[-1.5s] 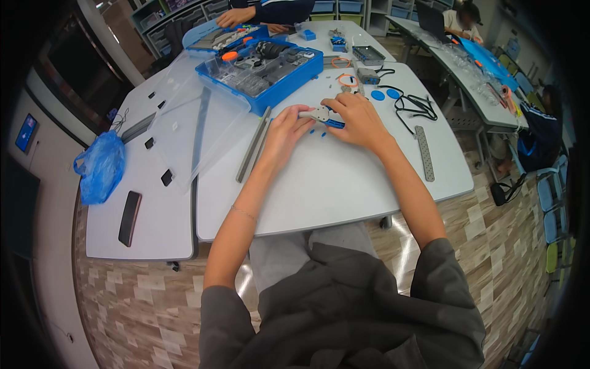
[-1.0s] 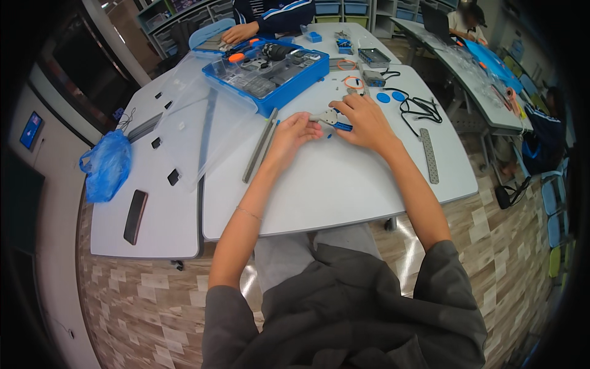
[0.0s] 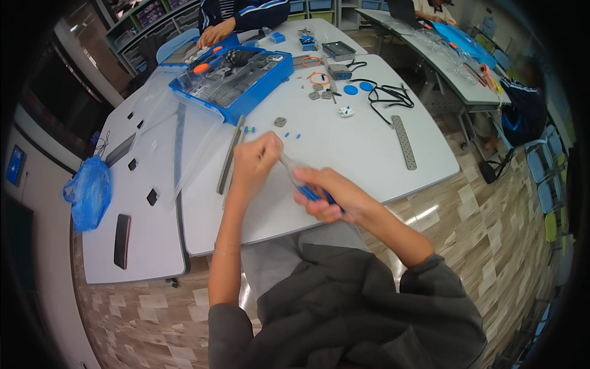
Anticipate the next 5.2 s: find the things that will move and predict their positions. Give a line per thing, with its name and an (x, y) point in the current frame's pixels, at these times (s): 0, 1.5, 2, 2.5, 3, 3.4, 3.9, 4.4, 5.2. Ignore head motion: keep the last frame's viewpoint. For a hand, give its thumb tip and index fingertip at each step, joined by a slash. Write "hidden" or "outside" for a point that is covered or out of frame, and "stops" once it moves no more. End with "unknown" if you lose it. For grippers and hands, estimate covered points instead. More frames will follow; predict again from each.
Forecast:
grey pliers with blue handles: (302, 181) (313, 227) (319, 274) (325, 284) (315, 233) (310, 217) (312, 229) (302, 265) (320, 221)
small round blue plastic hub: hidden hidden hidden hidden (259, 218) hidden hidden hidden (256, 206)
tiny blue pin: hidden hidden hidden hidden hidden (272, 214) (274, 225) (277, 236) hidden
left hand: (276, 140)/(277, 150) (269, 210)/(282, 223) (281, 249)/(289, 261) (185, 202)/(215, 228) (241, 195)/(270, 223) (254, 201)/(276, 217) (274, 214)/(279, 226) (262, 222)/(283, 238) (241, 186)/(262, 207)
right hand: (299, 169)/(308, 203) (311, 234)/(315, 204) (305, 281)/(323, 293) (319, 284)/(331, 310) (304, 243)/(316, 225) (307, 223)/(311, 193) (301, 235)/(312, 213) (299, 243)/(306, 283) (331, 194)/(309, 226)

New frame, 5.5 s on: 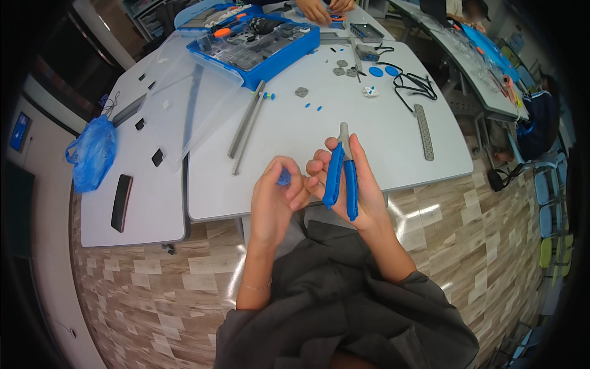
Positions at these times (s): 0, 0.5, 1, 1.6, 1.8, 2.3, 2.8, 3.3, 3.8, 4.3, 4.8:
small round blue plastic hub: (284, 177) (294, 182) (299, 187) (299, 186) (298, 179) (300, 178) (299, 179) (297, 180) (296, 178) (301, 184) (296, 183)
left hand: (274, 160)/(292, 175) (285, 162)/(304, 182) (284, 164)/(308, 193) (284, 161)/(307, 194) (283, 154)/(304, 189) (285, 157)/(306, 188) (285, 157)/(308, 186) (280, 155)/(307, 189) (282, 157)/(306, 187) (288, 164)/(309, 191) (284, 162)/(306, 189)
right hand: (358, 132)/(334, 141) (353, 137)/(334, 138) (362, 146)/(350, 138) (356, 145)/(343, 144) (352, 144)/(338, 145) (359, 149)/(345, 145) (359, 151)/(347, 145) (356, 149)/(343, 145) (354, 138)/(341, 140) (344, 129)/(331, 137) (340, 134)/(322, 143)

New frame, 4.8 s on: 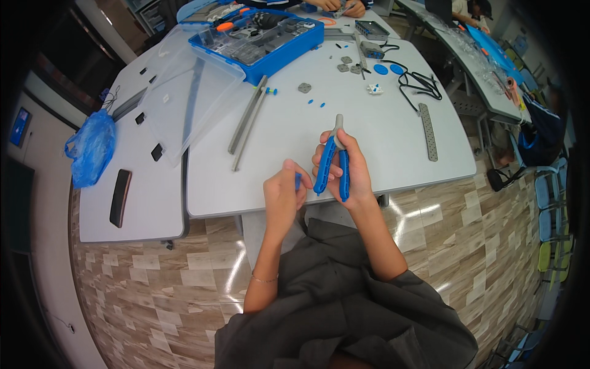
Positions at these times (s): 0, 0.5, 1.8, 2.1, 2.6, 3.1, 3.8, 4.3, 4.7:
grey pliers with blue handles: (336, 149) (338, 145) (342, 148) (341, 145) (346, 147) (317, 179) (334, 182) (335, 194) (325, 260)
tiny blue pin: hidden hidden hidden hidden hidden hidden (302, 172) (302, 209) (302, 243)
left hand: (286, 159)/(308, 187) (280, 158)/(300, 176) (323, 169)/(324, 174) (323, 167)/(324, 171) (268, 157)/(294, 175) (282, 151)/(301, 170) (289, 154)/(298, 176) (301, 174)/(297, 189) (308, 251)/(295, 251)
right hand: (344, 132)/(325, 140) (350, 129)/(328, 119) (363, 135)/(338, 130) (362, 134)/(336, 129) (367, 133)/(338, 126) (317, 182)/(319, 185) (326, 188)/(331, 170) (325, 202)/(333, 185) (306, 270)/(317, 257)

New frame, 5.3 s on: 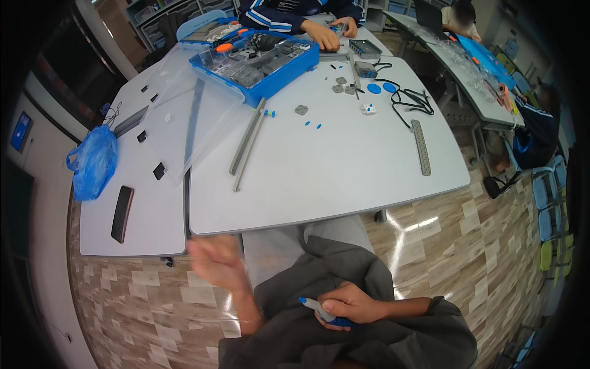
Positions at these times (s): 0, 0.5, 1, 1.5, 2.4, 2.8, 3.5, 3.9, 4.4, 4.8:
grey pliers with blue handles: (327, 315) (331, 253) (332, 211) (359, 176) (328, 111) (348, 100) (393, 154) (396, 154) (370, 113) (337, 99)
small round blue plastic hub: hidden (260, 220) (297, 197) hidden hidden hidden hidden hidden (318, 104) (314, 110)
tiny blue pin: (302, 300) (312, 222) hidden hidden hidden hidden hidden hidden hidden hidden
left hand: (191, 248)/(220, 257) (239, 199)/(264, 223) (307, 185)/(304, 198) (300, 140)/(290, 144) (310, 128)/(312, 122) (322, 125)/(316, 118) (321, 78)/(318, 70) (319, 65)/(315, 64) (321, 107)/(322, 97) (313, 114)/(315, 103)
right hand: (323, 297)/(323, 319) (330, 232)/(322, 261) (324, 206)/(334, 220) (352, 177)/(360, 186) (324, 122)/(327, 120) (338, 107)/(338, 108) (384, 157)/(378, 153) (387, 155)/(380, 153) (360, 116)/(356, 118) (327, 108)/(323, 103)

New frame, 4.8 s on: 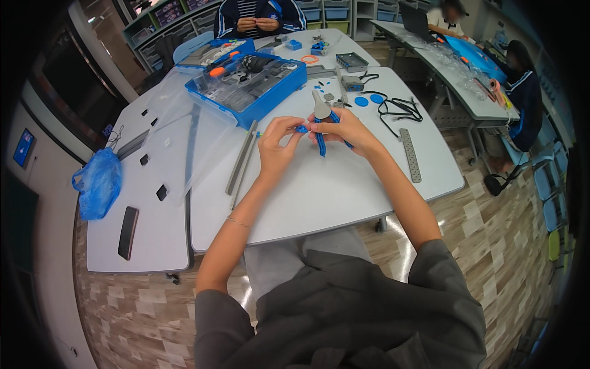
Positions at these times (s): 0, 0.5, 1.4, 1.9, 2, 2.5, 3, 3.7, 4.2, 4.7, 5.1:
grey pliers with blue handles: (324, 116) (364, 108) (324, 127) (320, 130) (320, 130) (320, 132) (308, 143) (308, 165) (301, 164) (322, 144) (343, 78)
small round blue plastic hub: (301, 129) (299, 139) stops
small white connector block: (356, 123) (356, 122) (286, 115) (292, 116) (293, 117) (298, 121) (287, 133) (288, 135) (281, 136) (276, 137) hidden
left hand: (302, 133)/(303, 123) (297, 135)/(295, 130) (282, 118)/(290, 112) (290, 121)/(292, 111) (290, 122)/(292, 111) (297, 130)/(296, 116) (278, 117)/(291, 136) (278, 120)/(293, 139) (261, 110)/(273, 137) (269, 114)/(279, 139) (275, 119)/(286, 142)
right hand: (314, 126)/(310, 122) (361, 123)/(367, 108) (318, 133)/(324, 125) (316, 136)/(323, 129) (316, 136)/(322, 129) (317, 139)/(325, 134) (302, 148)/(318, 145) (295, 151)/(303, 171) (288, 166)/(302, 184) (309, 144)/(321, 159) (340, 93)/(343, 90)

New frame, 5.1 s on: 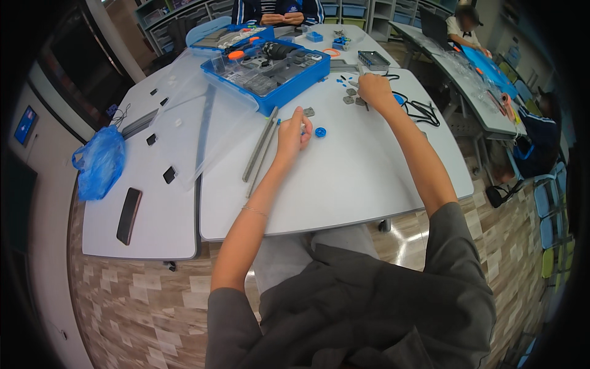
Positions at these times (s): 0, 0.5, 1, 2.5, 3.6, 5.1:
grey pliers with blue handles: (365, 75) (362, 70) (359, 70) (313, 135) (318, 138) (368, 69)
left hand: (298, 107)/(307, 132) (301, 107)/(309, 131) (302, 107)/(311, 131) (283, 107)/(298, 122) (292, 105)/(309, 121) (265, 102)/(281, 121)
right hand: (361, 90)/(364, 86) (365, 82)/(364, 80) (367, 82)/(358, 74) (328, 138)/(322, 128) (316, 146)/(324, 140) (368, 80)/(366, 74)

